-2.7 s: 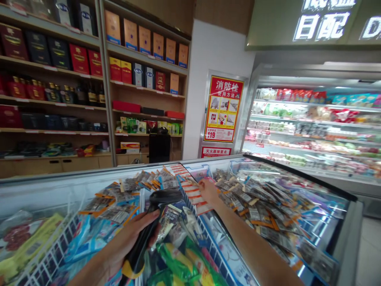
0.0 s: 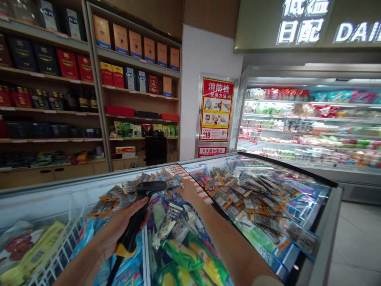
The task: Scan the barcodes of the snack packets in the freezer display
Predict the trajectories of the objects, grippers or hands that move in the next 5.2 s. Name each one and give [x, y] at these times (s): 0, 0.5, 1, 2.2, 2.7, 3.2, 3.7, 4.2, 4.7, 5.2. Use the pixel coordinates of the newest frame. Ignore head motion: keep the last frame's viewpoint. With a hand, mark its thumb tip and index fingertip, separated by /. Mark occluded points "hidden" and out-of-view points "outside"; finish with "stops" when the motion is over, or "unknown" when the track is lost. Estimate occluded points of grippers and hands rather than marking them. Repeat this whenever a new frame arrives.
black and yellow barcode scanner: [137, 214] [128, 210] [105, 201] [47, 201] [46, 199] [48, 197] [117, 216] [169, 244] [221, 263] [200, 249]
bunch of snack packets: [130, 195] [148, 185] [138, 195] [114, 240] [110, 247] [110, 250] outside stops
orange-edged snack packet: hidden hidden hidden hidden hidden hidden hidden outside [303, 283] [244, 211]
left hand: [151, 197]/[149, 212] [140, 193]/[139, 204] [111, 185]/[117, 191] [48, 177]/[66, 184] [49, 176]/[65, 184] [54, 176]/[69, 185] [127, 195]/[134, 200] [182, 223]/[180, 235] [234, 242]/[227, 252] [210, 230]/[208, 242]
right hand: [179, 187]/[179, 181] [170, 183]/[168, 178] [148, 182]/[152, 176] [114, 197]/[128, 197] [113, 217]/[127, 211] [88, 232]/[103, 213] [188, 185]/[180, 182] [188, 221]/[188, 207] [287, 273]/[265, 253] [236, 199]/[240, 199]

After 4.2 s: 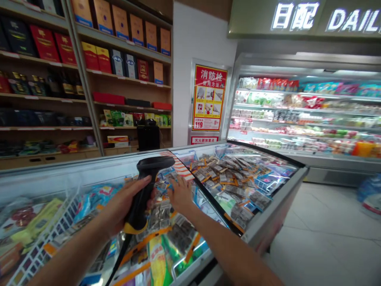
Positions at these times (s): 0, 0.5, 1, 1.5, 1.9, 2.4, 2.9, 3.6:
black and yellow barcode scanner: [143, 192] [183, 206] [171, 201] [167, 199] [166, 205] [167, 203] [164, 201] hidden
orange-edged snack packet: [241, 216] [239, 216] [206, 175] [206, 174] [210, 180] [208, 179] [221, 182] hidden
left hand: [153, 179]/[154, 189] [193, 193]/[190, 201] [180, 189]/[179, 198] [179, 188]/[176, 197] [179, 191]/[176, 199] [178, 191]/[177, 197] [176, 188]/[174, 199] unknown
right hand: [169, 190]/[171, 181] [242, 222]/[229, 211] [211, 174]/[215, 174] [209, 176]/[208, 174] [208, 179]/[209, 176] [207, 180]/[207, 174] [224, 181]/[224, 176] [179, 188]/[183, 184]

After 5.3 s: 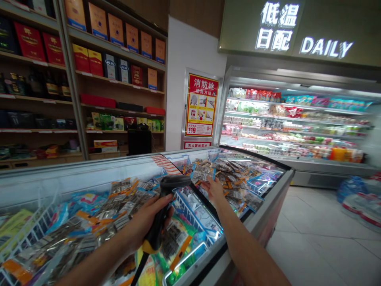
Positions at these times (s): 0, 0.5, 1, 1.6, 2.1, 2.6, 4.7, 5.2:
black and yellow barcode scanner: [162, 210] [160, 209] [163, 202] [153, 204] [152, 204] [150, 204] [139, 198] [137, 196]
blue-edged snack packet: [203, 172] [206, 172] [218, 181] hidden hidden hidden hidden hidden
orange-edged snack packet: [174, 241] [174, 241] [174, 241] [172, 244] [174, 218] [191, 177] hidden hidden
left hand: [173, 195]/[170, 205] [173, 196]/[170, 204] [172, 192]/[169, 203] [166, 192]/[164, 204] [166, 191]/[163, 203] [165, 190]/[163, 203] [151, 183]/[149, 196] [148, 180]/[147, 192]
right hand: [205, 175]/[209, 176] [209, 176]/[212, 175] [225, 181]/[232, 171] [166, 234]/[175, 220] [163, 214]/[170, 201] [195, 177]/[198, 174] unknown

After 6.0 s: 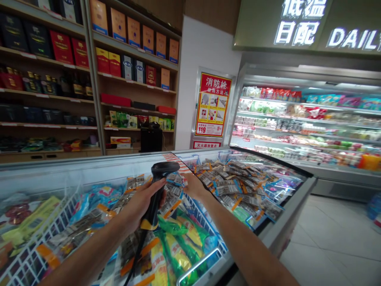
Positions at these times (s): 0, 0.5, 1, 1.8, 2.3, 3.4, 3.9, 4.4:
black and yellow barcode scanner: [156, 193] [155, 192] [163, 199] [165, 201] [165, 201] [160, 198] stops
blue-edged snack packet: [175, 183] [174, 190] [188, 188] [214, 170] [214, 170] [216, 169] hidden hidden
left hand: [167, 179]/[166, 189] [166, 179]/[166, 192] [174, 185]/[171, 197] [179, 188]/[176, 201] [180, 190]/[176, 203] [173, 184]/[168, 199] stops
right hand: [184, 188]/[179, 176] [183, 186]/[182, 180] [193, 184]/[194, 181] [213, 172]/[216, 170] [214, 172]/[216, 171] [217, 169]/[220, 161] [190, 178]/[190, 174] unknown

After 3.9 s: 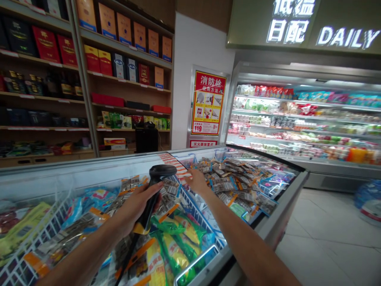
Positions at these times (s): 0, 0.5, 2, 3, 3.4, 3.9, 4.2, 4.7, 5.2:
black and yellow barcode scanner: [152, 197] [153, 197] [155, 199] [152, 196] [153, 199] [157, 202] [156, 201] [158, 203] [139, 190]
blue-edged snack packet: [171, 188] hidden [218, 166] hidden hidden hidden hidden hidden hidden
orange-edged snack packet: [166, 206] [166, 206] [166, 206] [165, 207] [185, 182] [207, 171] [209, 170] [228, 173] hidden
left hand: [165, 182]/[163, 196] [166, 183]/[162, 197] [169, 184]/[165, 198] [165, 182]/[162, 198] [167, 183]/[164, 195] [171, 186]/[167, 203] [172, 187]/[168, 204] [173, 187]/[169, 203] [153, 175]/[153, 184]

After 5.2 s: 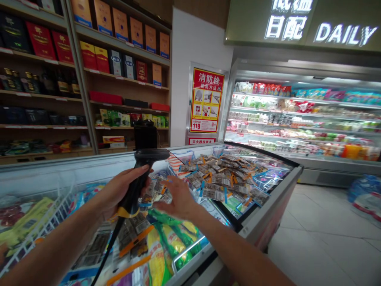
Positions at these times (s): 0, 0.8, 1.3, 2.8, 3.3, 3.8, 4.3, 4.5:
black and yellow barcode scanner: [138, 181] [134, 177] [146, 187] [148, 192] [144, 187] [149, 190] stops
blue-edged snack packet: [157, 189] [159, 179] [181, 169] [214, 166] hidden hidden hidden hidden
orange-edged snack packet: hidden [157, 199] [157, 199] [157, 199] [158, 194] [181, 170] [202, 166] [207, 163]
left hand: [151, 168]/[151, 176] [146, 163]/[146, 176] [159, 173]/[156, 184] [161, 178]/[158, 187] [158, 174]/[156, 185] [162, 177]/[158, 186] [164, 180]/[160, 191] [164, 180]/[161, 191]
right hand: [153, 207]/[159, 183] [163, 176]/[168, 173] [182, 168]/[180, 164] [221, 164]/[218, 161] [149, 203]/[164, 196] [182, 169]/[185, 169] [209, 162]/[210, 163] [210, 165]/[214, 164]

